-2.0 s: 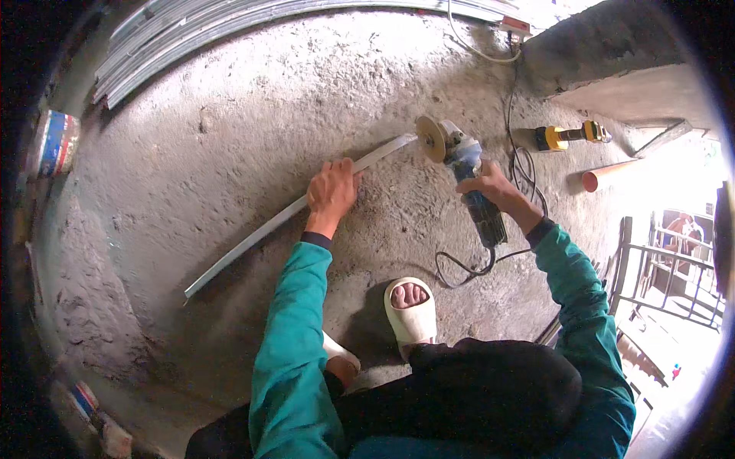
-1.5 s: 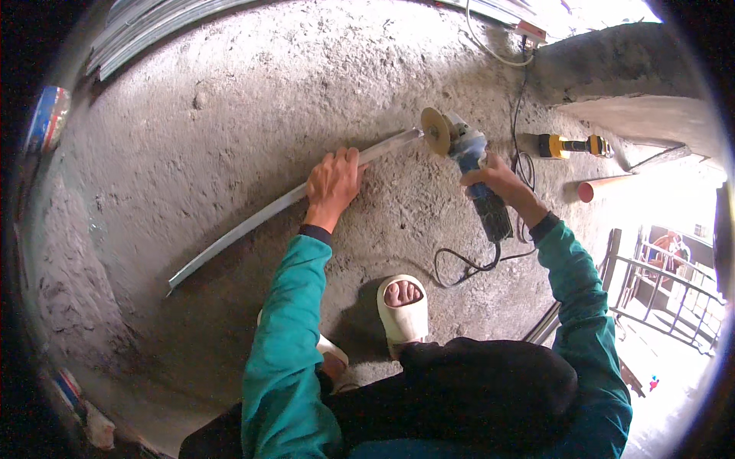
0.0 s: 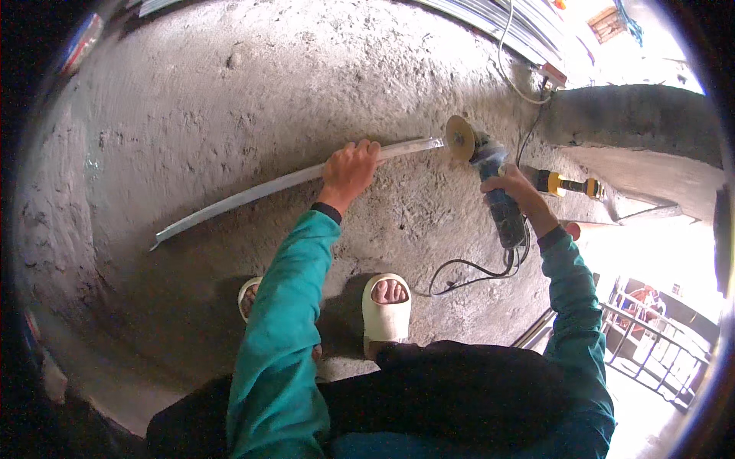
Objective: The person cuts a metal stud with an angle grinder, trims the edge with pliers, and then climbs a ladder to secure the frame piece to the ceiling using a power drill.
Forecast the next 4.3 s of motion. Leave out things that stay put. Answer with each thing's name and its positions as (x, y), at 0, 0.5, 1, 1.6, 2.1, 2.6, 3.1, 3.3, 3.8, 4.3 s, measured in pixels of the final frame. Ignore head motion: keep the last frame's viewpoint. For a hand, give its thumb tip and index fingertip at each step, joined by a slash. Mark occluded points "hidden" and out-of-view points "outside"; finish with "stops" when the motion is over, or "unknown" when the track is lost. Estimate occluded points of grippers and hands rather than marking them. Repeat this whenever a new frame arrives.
silver metal stud: (294, 179) (284, 186) (281, 188) (276, 191) (273, 194) (270, 195) (278, 190) (277, 189) (278, 189) (285, 191)
blue corded angle grinder: (494, 184) (482, 189) (480, 188) (474, 192) (477, 189) (474, 193) (479, 196) (478, 195) (481, 190) (499, 203)
left hand: (379, 160)/(369, 151) (375, 165)/(364, 158) (376, 168)/(364, 158) (372, 170)/(361, 162) (371, 172)/(365, 156) (366, 172)/(357, 164) (372, 169)/(361, 161) (372, 167)/(361, 161) (374, 170)/(364, 160) (374, 171)/(371, 161)
right hand: (487, 186)/(492, 182) (473, 191)/(476, 181) (472, 188)/(472, 185) (466, 195)/(463, 185) (479, 188)/(469, 192) (474, 195)/(472, 194) (473, 199)/(475, 196) (472, 195)/(475, 195) (476, 194)/(475, 194) (504, 200)/(497, 202)

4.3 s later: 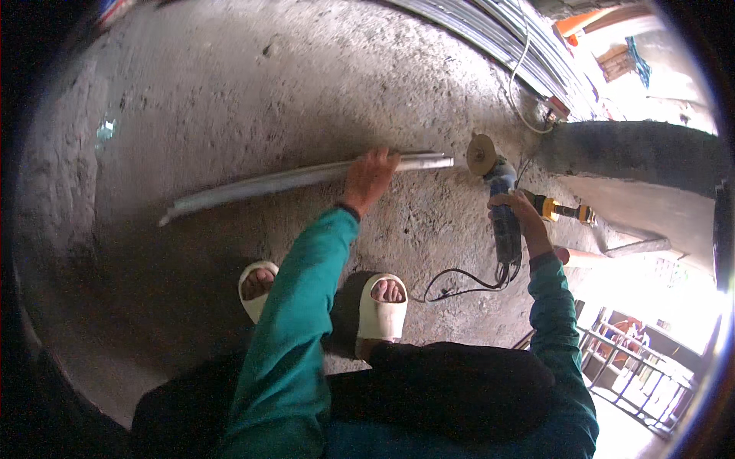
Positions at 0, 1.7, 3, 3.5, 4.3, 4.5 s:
silver metal stud: (308, 177) (368, 171) (341, 192) (331, 194) stops
blue corded angle grinder: (503, 202) (528, 222) (503, 217) (499, 212) stops
left hand: (392, 168)/(391, 158) (437, 159)/(438, 148) (440, 176)/(429, 169) (438, 177)/(425, 170) (423, 167)/(420, 165) (420, 167)/(417, 165)
right hand: (508, 200)/(501, 202) (529, 219)/(519, 218) (495, 215)/(498, 213) stops

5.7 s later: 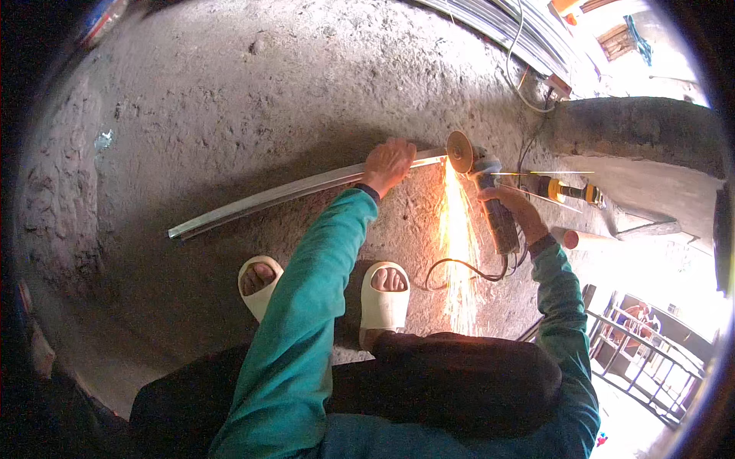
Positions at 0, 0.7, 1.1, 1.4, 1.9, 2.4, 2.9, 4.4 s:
silver metal stud: (308, 186) (299, 192) (296, 192) (298, 193) (306, 186) (316, 173) (308, 177) (325, 165)
blue corded angle grinder: (490, 194) (485, 199) (484, 198) (489, 197) (502, 210) (497, 192) (488, 187) (502, 203)
right hand: (489, 191)/(485, 196) (492, 201)/(481, 200) (492, 201)/(480, 199) (490, 197)/(480, 196) (496, 214)/(495, 207) (495, 195)/(488, 195) (480, 190)/(485, 181) (500, 202)/(496, 202)

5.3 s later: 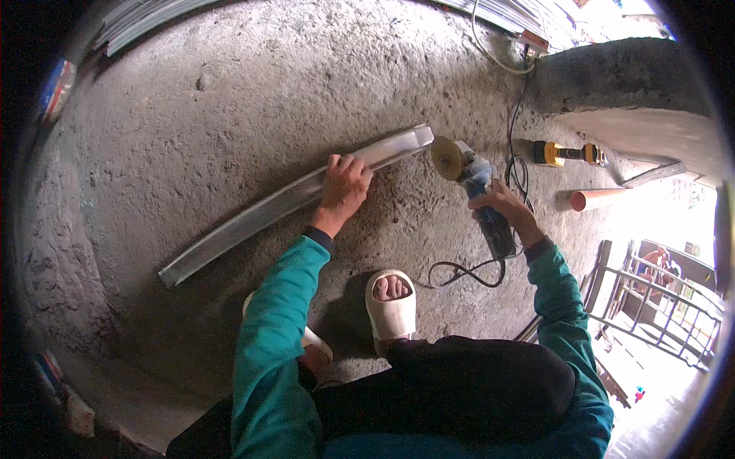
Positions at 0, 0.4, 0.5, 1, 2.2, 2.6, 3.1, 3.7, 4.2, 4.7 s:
silver metal stud: (292, 197) (287, 197) (287, 196) (286, 200) (290, 197) (298, 169) stops
blue corded angle grinder: (481, 197) (470, 188) (472, 189) (467, 190) (496, 204) (498, 184) (500, 174) (499, 189) (487, 192) (500, 193)
left hand: (367, 176)/(364, 176) (357, 179)/(344, 154) (359, 181)/(344, 155) (354, 185)/(338, 160) (364, 191)/(347, 166) (512, 239)/(494, 233) (539, 246)/(529, 239) (534, 250)/(517, 237) (562, 275)/(566, 250) (670, 370)/(660, 377)
right hand: (476, 205)/(482, 191) (468, 198)/(465, 190) (466, 199)/(463, 193) (458, 199)/(463, 197) (496, 213)/(491, 212) (526, 189)/(520, 190) (545, 186)/(543, 190) (540, 201)/(532, 199) (513, 209)/(520, 202) (532, 247)/(552, 238)

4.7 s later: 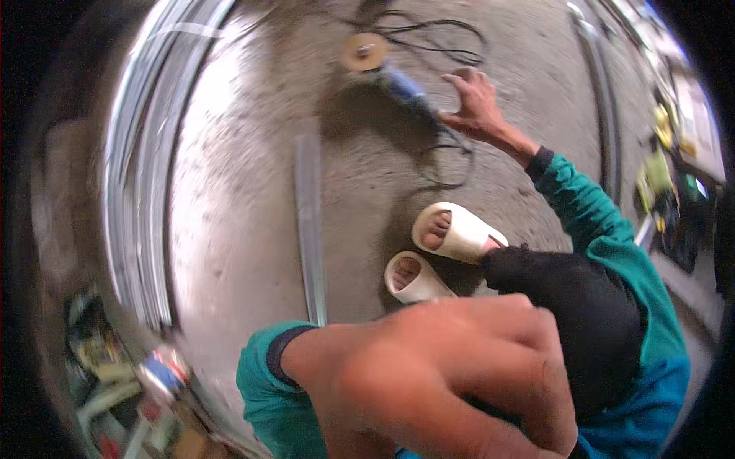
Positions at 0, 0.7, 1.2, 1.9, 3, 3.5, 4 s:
yellow-handled pliers: (683, 135) (683, 135) (683, 135) (683, 135) hidden (655, 108) (652, 55)
right hand: (439, 114)/(444, 77) (642, 171)/(644, 166) (680, 160)/(681, 159) (686, 129)/(687, 128) unknown

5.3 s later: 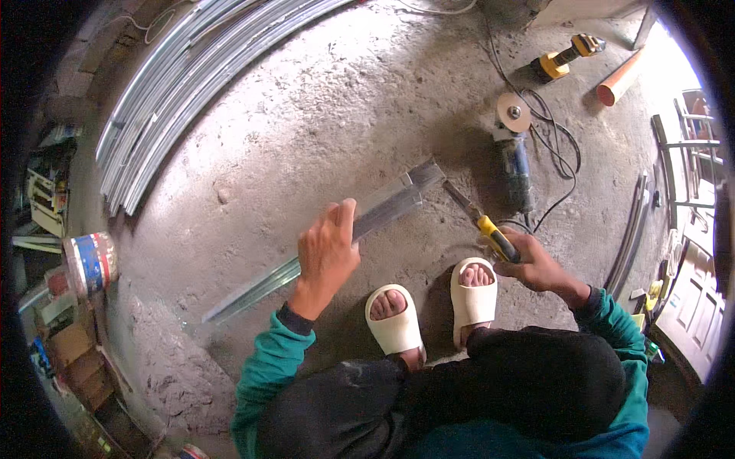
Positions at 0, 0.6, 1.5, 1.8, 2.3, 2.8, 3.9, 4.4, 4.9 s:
silver metal stud: (324, 247) (321, 246) (326, 248) (332, 245) (337, 239) (334, 241) (331, 231) (333, 233) (335, 220)
yellow-handled pliers: (482, 221) (469, 234) (459, 229) (459, 229) (459, 227) (458, 226) (456, 224) (454, 227) (457, 210)
left hand: (351, 241)/(347, 203) (342, 238)/(347, 205) (338, 254)/(341, 216) (346, 248)/(339, 211) (350, 245)/(343, 209) (351, 245)/(339, 209) (345, 240)/(334, 205) (346, 241)/(339, 203) (346, 230)/(337, 195)
right hand: (496, 272)/(488, 247) (493, 277)/(483, 265) (483, 252)/(468, 232) (481, 264)/(461, 235) (484, 266)/(460, 229) (476, 263)/(465, 236) (480, 269)/(466, 249) (485, 262)/(466, 240) (482, 250)/(461, 217)

